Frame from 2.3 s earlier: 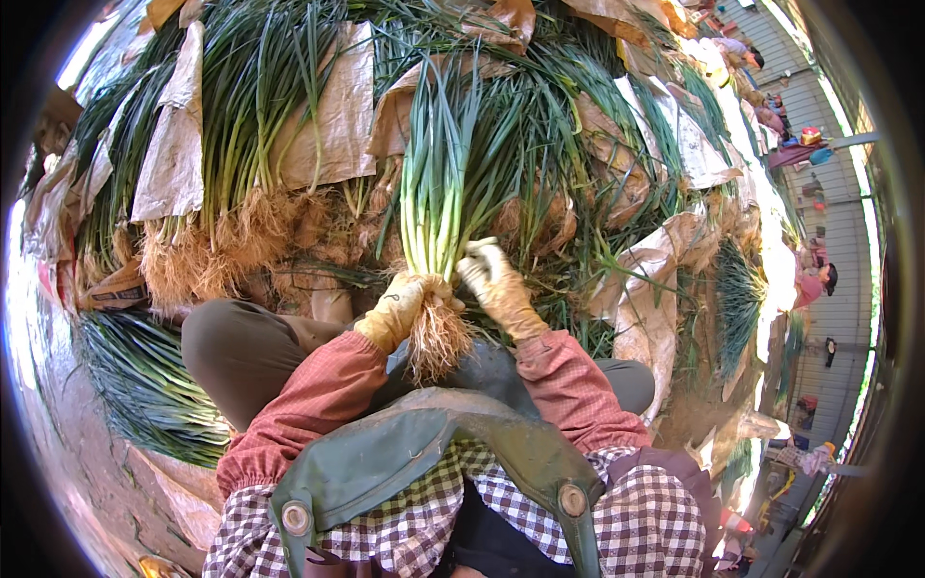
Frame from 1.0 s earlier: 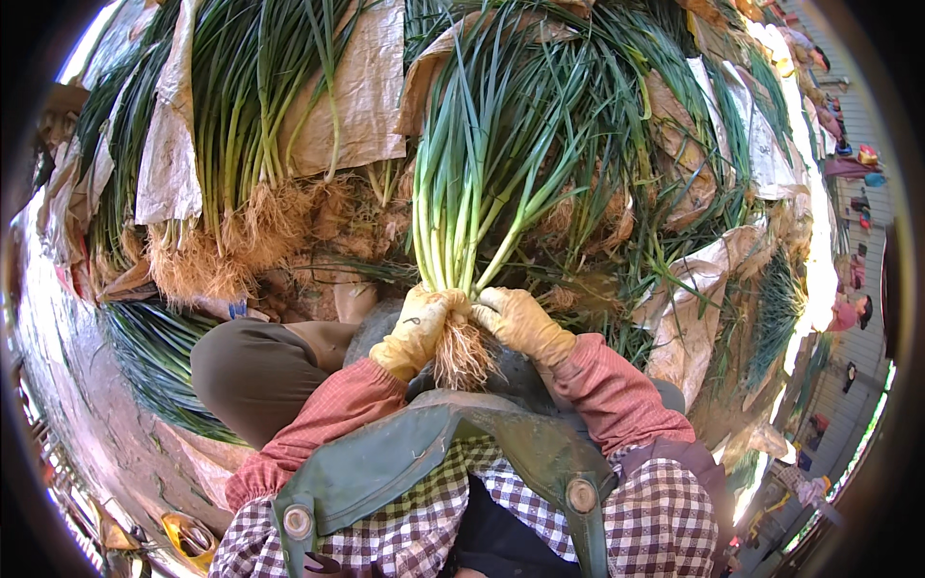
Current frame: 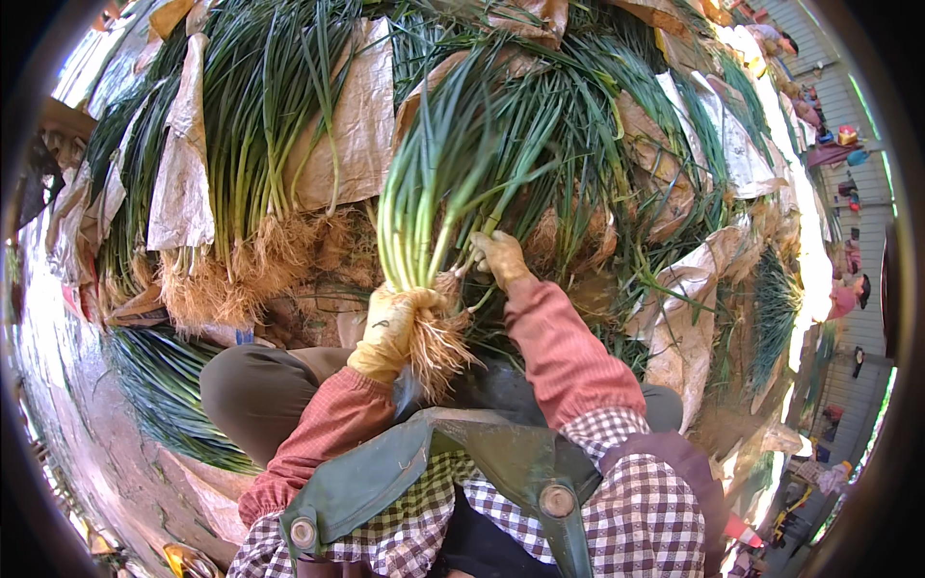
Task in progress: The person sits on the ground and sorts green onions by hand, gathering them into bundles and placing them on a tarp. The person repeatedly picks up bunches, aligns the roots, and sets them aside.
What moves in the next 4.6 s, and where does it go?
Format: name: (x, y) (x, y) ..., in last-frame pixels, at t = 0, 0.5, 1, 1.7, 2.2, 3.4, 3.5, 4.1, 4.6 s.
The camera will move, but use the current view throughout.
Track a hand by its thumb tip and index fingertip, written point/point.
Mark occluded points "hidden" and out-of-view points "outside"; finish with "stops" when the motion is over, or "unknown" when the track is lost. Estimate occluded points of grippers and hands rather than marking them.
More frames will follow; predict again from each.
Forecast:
large bunch of green onions: (426, 224) (467, 236) (489, 211) (473, 205) (471, 210) (443, 228) (450, 226) (445, 238) (448, 237)
left hand: (432, 293)/(433, 288) (468, 316)/(472, 315) (488, 305)/(486, 289) (502, 307)/(508, 305) (493, 318)/(498, 319) (444, 317)/(454, 308) (451, 319)/(459, 312) (461, 324)/(465, 323) (465, 323)/(467, 328)
right hand: (473, 235)/(475, 245) (495, 267)/(503, 273) (504, 278)/(493, 277) (540, 262)/(527, 276) (512, 272)/(494, 282) (609, 182)/(614, 181) (587, 206)/(591, 209) (502, 271)/(492, 279) (527, 262)/(520, 265)

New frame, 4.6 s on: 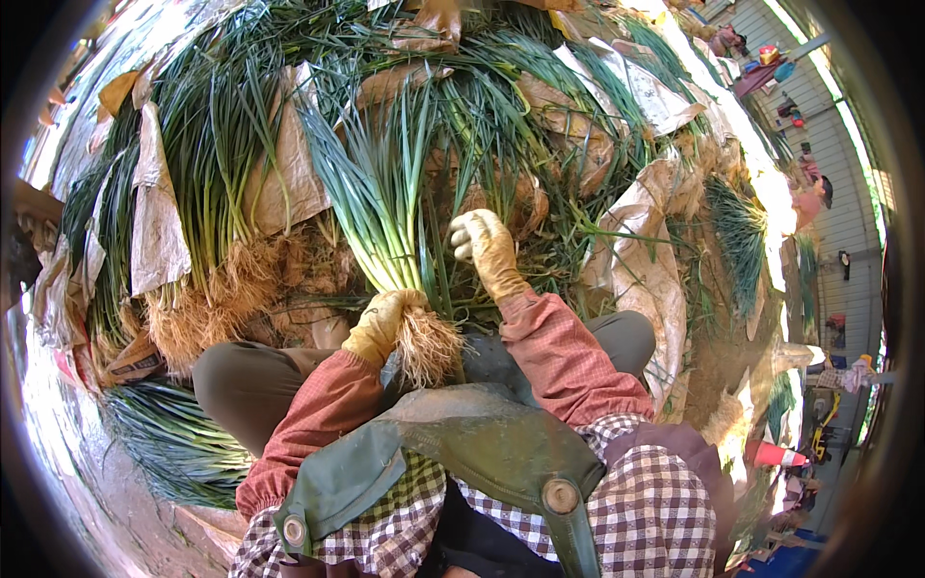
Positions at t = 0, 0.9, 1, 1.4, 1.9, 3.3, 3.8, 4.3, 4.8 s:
large bunch of green onions: (384, 224) (376, 229) (390, 228) (386, 228) (379, 235) (393, 230) (370, 236) (363, 206) (499, 186)
left hand: (417, 295)/(421, 300) (410, 311)/(414, 314) (419, 309)/(424, 313) (419, 305)/(421, 306) (413, 307)/(420, 314) (431, 333)/(434, 321) (403, 330)/(411, 318) (385, 344)/(421, 301) (512, 292)/(526, 288)
right hand: (452, 223)/(450, 230) (462, 223)/(463, 227) (516, 214)/(511, 219) (495, 249)/(497, 254) (433, 233)/(439, 234) (414, 265)/(422, 254) (448, 238)/(456, 241) (476, 81)/(451, 91) (536, 115)/(460, 111)

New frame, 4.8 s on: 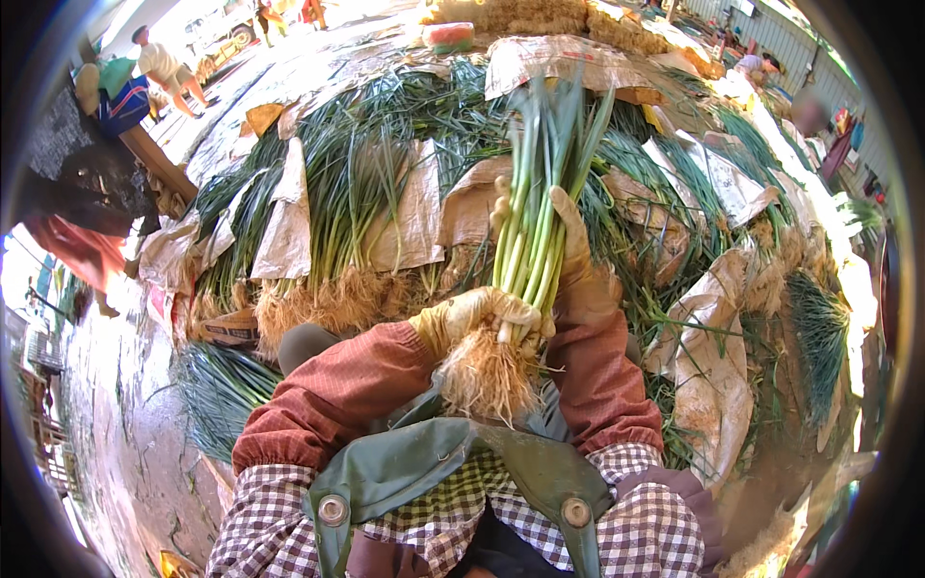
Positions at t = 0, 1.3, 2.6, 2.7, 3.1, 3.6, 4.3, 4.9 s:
large bunch of green onions: (532, 238) (612, 215) (421, 167) (407, 165) (416, 178) (295, 156) (193, 400) (239, 452)
left hand: (530, 313)/(549, 320) (523, 248)/(526, 228) (278, 187)/(301, 168) (263, 190)/(284, 172) (276, 196)/(299, 176) (212, 193)/(214, 177) (233, 420)/(233, 432) (298, 470)/(296, 492)
right hand: (561, 189)/(514, 187) (616, 199)/(603, 194) (644, 268)/(643, 267) (621, 273)/(613, 273) (502, 237)/(490, 240) (694, 273)/(685, 275) (639, 273)/(644, 289) (579, 308)/(587, 323)

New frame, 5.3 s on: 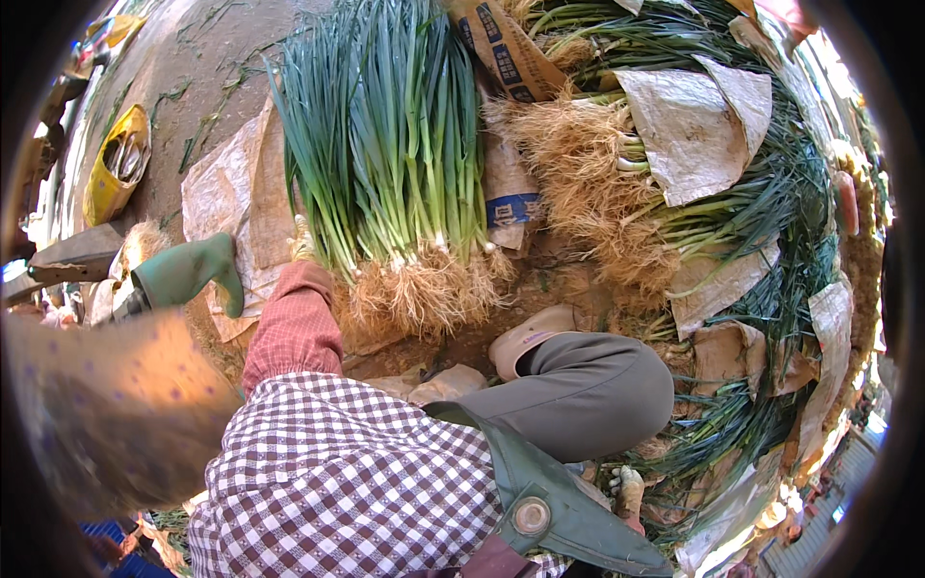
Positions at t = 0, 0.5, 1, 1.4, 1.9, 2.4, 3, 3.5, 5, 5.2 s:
large bunch of green onions: (338, 156) (353, 147) (336, 175) (336, 175) (336, 175) (336, 175) hidden hidden hidden hidden
brown woven sack with blue print: (506, 173) (506, 173) (513, 169) (517, 178) (503, 170) (502, 158) (404, 105) (417, 114) (449, 88) (451, 136)
handful of loose onion leaves: hidden hidden hidden hidden hidden hidden hidden hidden (595, 431) (572, 392)
right hand: (626, 465)/(617, 471) (618, 461)/(629, 452) (582, 291)/(574, 289) (547, 221)/(537, 228) (539, 203)/(535, 207) (526, 171)/(519, 178) (433, 226)/(419, 209) (440, 224)/(427, 207) (557, 418)/(557, 419) (562, 398)/(565, 395)

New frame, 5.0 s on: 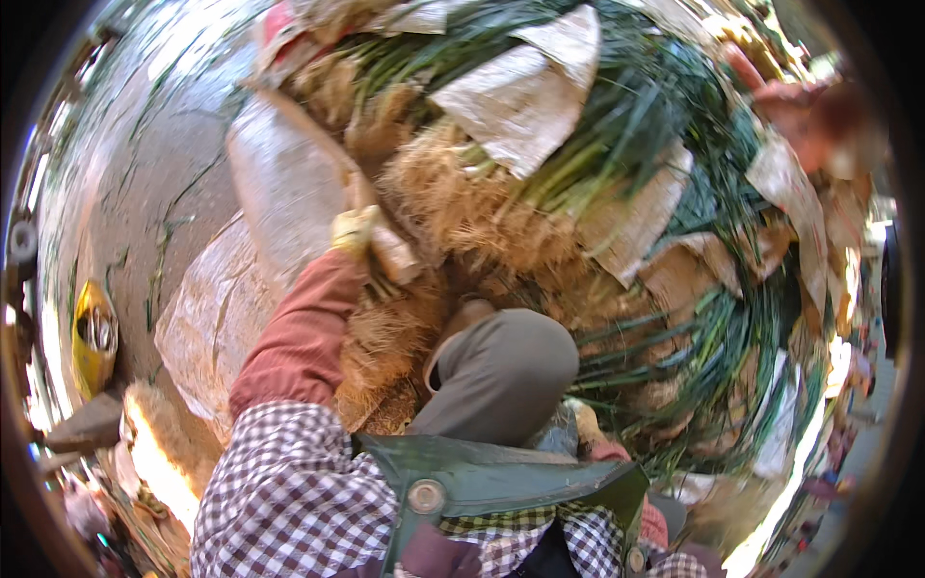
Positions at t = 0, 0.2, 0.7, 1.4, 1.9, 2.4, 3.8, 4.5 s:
brown woven sack with blue print: (311, 188) (311, 226) (311, 192) hidden hidden hidden hidden hidden
handful of loose onion leaves: (600, 405) (550, 383) (556, 431) (571, 472) (516, 526) hidden hidden hidden
small bunch of green onions: hidden hidden (674, 381) (674, 381) (674, 381) (678, 375) (673, 379) (693, 376)
left hand: (375, 211)/(367, 222) (312, 227)/(320, 235) (247, 259)/(249, 273) (256, 233)/(253, 254) (653, 207)/(632, 200) (651, 362)/(641, 360) (640, 400)/(640, 393) (650, 398)/(647, 395)
right hand: (557, 412)/(560, 413) (545, 393)/(546, 389) (565, 456)/(571, 446) (576, 443)/(583, 439) (522, 524)/(519, 523) (653, 387)/(648, 390) (659, 382)/(655, 372) (642, 395)/(627, 380)

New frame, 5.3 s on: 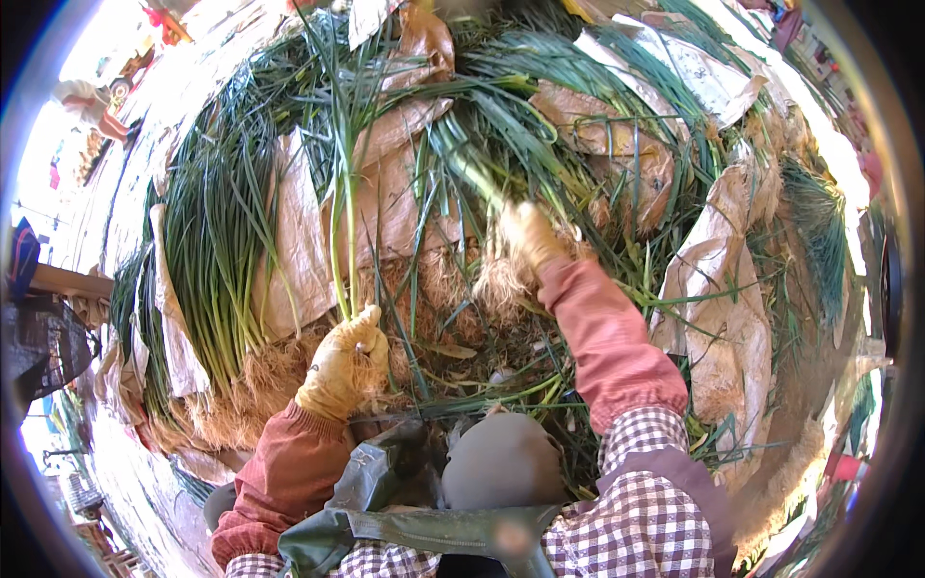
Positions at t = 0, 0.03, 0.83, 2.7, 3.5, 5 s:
small bunch of green onions: (345, 224) (337, 237) (394, 276) (451, 308) (427, 285) (411, 276)
clump of untrimmed green onions: (494, 195) (489, 185) (500, 213) stops
left hand: (366, 308)/(367, 336) (360, 312)/(360, 343) (439, 352)/(427, 346) (456, 399)/(463, 407) (447, 376)/(443, 383) (417, 344)/(422, 346)
right hand: (502, 213)/(517, 206) (512, 198)/(519, 195) (442, 308)/(440, 315) (448, 225)/(443, 199) (477, 308)/(486, 295) (432, 348)/(433, 340)

